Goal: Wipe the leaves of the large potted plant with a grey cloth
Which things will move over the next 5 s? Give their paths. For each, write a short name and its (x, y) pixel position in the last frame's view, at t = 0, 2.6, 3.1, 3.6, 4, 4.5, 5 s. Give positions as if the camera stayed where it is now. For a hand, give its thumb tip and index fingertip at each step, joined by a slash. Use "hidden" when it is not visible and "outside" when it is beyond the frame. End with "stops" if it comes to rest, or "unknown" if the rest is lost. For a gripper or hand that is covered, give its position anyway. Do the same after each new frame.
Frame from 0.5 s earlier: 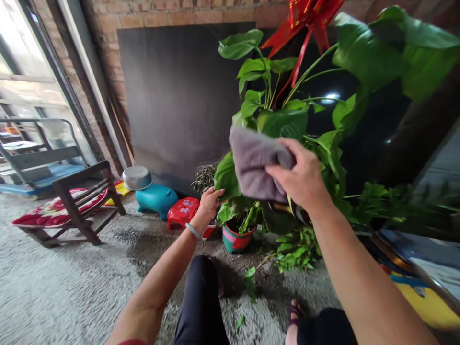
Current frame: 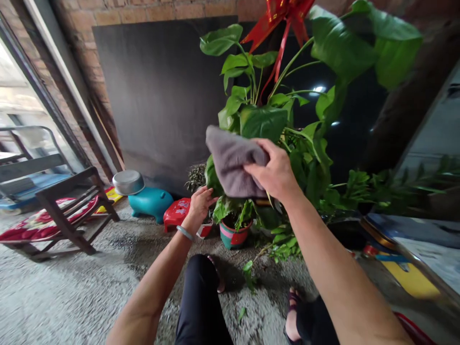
grey cloth with yellow underside: (236, 165) (287, 249) (360, 280) (329, 205) (320, 207) (323, 231) (294, 198)
right hand: (245, 172)/(241, 152) (291, 243)/(290, 229) (370, 278)/(370, 276) (338, 202)/(342, 193) (328, 206)/(331, 191) (327, 227)/(329, 216) (303, 214)/(305, 199)

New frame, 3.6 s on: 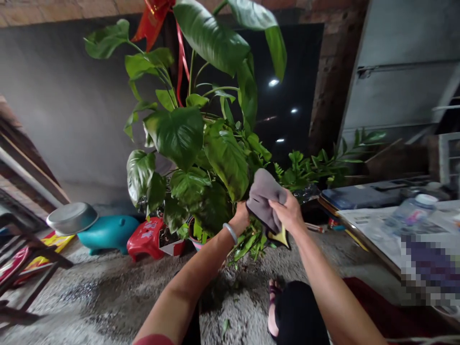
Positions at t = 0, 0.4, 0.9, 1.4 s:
grey cloth with yellow underside: (267, 201) (259, 205) (264, 230) (225, 206)
left hand: (255, 194)/(253, 198) (245, 201)/(243, 205) (247, 211)/(244, 213) unknown
right hand: (272, 197)/(277, 186) (264, 203)/(267, 187) (265, 227)/(270, 212) (233, 222)/(237, 204)

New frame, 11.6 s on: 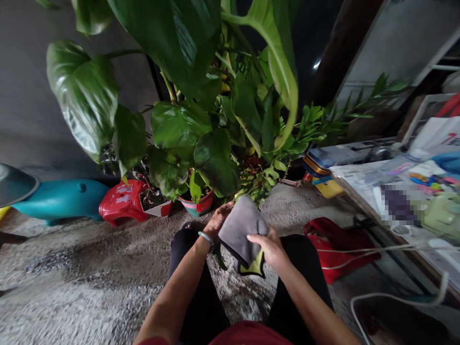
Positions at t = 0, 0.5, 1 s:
grey cloth with yellow underside: (243, 231) (261, 241) (260, 240)
right hand: (253, 226)/(257, 221) (260, 241)/(263, 234) (266, 246)/(263, 219)

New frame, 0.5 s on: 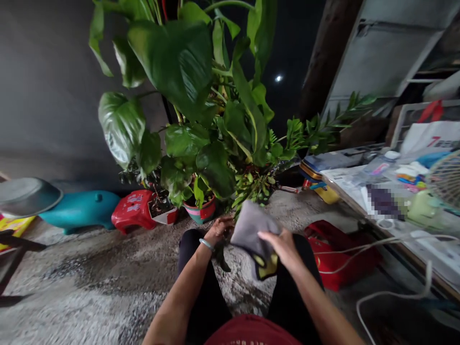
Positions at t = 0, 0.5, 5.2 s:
grey cloth with yellow underside: (254, 235) (250, 229) (232, 138)
right hand: (253, 234)/(256, 229) (255, 233)/(253, 212) (243, 158)/(244, 132)

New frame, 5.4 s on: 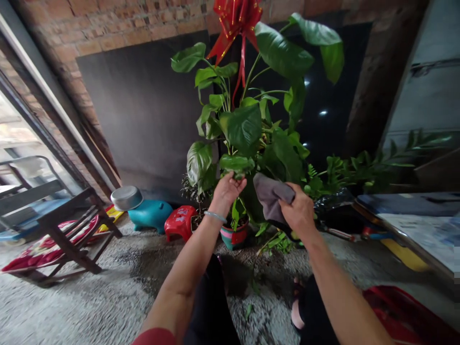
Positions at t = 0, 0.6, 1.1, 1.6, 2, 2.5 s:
grey cloth with yellow underside: (272, 197) (275, 181) (275, 235) (292, 233) (277, 201) (255, 199)
left hand: (233, 173)/(233, 174) (232, 193)/(226, 196) (218, 190)/(214, 190) (210, 180)/(206, 182) (245, 199)/(242, 203) (221, 209)/(220, 212)
right hand: (285, 193)/(285, 179) (281, 184)/(279, 164) (283, 231)/(280, 217) (300, 227)/(302, 212) (286, 197)/(285, 181) (265, 204)/(259, 192)

